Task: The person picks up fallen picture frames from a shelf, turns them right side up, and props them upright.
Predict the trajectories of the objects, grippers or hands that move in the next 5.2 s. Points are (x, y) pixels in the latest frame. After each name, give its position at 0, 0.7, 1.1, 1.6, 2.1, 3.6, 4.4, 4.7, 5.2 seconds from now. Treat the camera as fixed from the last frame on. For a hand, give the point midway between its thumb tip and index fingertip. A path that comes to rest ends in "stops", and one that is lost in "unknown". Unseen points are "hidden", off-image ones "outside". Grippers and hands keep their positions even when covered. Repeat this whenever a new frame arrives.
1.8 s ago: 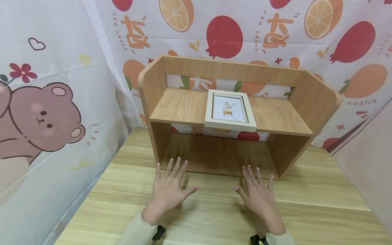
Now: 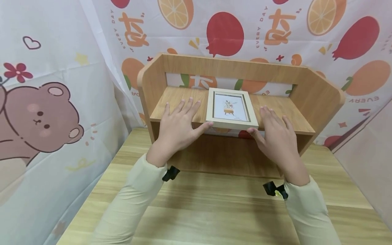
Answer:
cream picture frame with plant print: (231, 108) (231, 107) (231, 108) (231, 108) (232, 105) (233, 93) (235, 85) (236, 85) (239, 85)
left hand: (196, 112) (201, 110) (202, 111) (203, 111) (204, 111) (203, 103) stops
right hand: (244, 118) (242, 113) (240, 114) (241, 115) (243, 114) (242, 104) (245, 101) stops

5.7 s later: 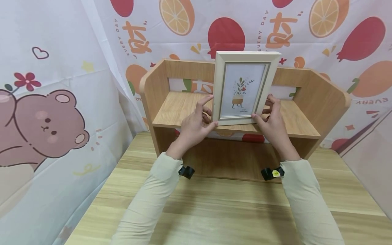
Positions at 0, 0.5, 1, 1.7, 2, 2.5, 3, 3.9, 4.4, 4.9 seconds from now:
left hand: (205, 110) (206, 111) (207, 112) (210, 115) (212, 116) (215, 115) (218, 115) stops
right hand: (250, 104) (250, 105) (251, 104) (250, 102) (250, 101) (250, 100) (250, 98) (249, 96) (252, 99) (253, 80)

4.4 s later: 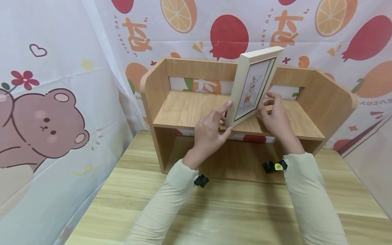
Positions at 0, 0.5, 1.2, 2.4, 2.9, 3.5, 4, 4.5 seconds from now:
right hand: (254, 99) (257, 81) (242, 66) (232, 63) (231, 60) (234, 58) (235, 57) (240, 58)

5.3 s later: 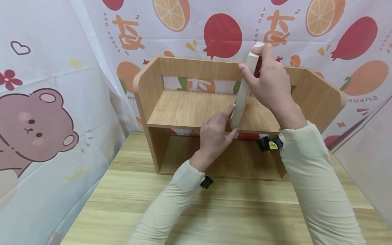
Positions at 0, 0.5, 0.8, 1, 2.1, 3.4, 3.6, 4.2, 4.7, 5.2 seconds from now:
cream picture frame with plant print: (247, 86) (248, 86) (248, 86) (250, 86) (253, 86) (244, 86) (240, 86) (237, 87) stops
left hand: (227, 117) (230, 117) (231, 117) (233, 117) (232, 115) (215, 110) (211, 110) (205, 110) stops
right hand: (238, 57) (241, 58) (242, 58) (244, 57) (247, 57) (230, 58) (224, 60) (217, 62) stops

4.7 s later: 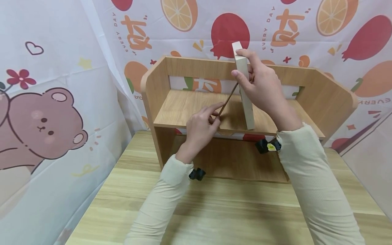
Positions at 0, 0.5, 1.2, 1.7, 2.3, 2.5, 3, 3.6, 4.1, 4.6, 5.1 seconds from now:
left hand: (210, 111) (211, 110) (211, 109) (209, 106) (208, 105) (208, 104) (207, 104) (208, 103) (215, 111) (228, 117) (228, 116)
right hand: (225, 62) (226, 62) (225, 62) (223, 62) (221, 61) (220, 60) (219, 60) stops

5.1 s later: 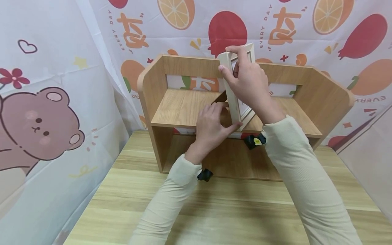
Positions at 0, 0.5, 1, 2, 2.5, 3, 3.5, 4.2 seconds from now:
left hand: (226, 115) (223, 114) (218, 112) (215, 112) (213, 111) (211, 110) (208, 110) (206, 109)
right hand: (214, 58) (213, 57) (211, 55) (220, 50) (228, 49) (237, 49) (247, 48) (250, 49)

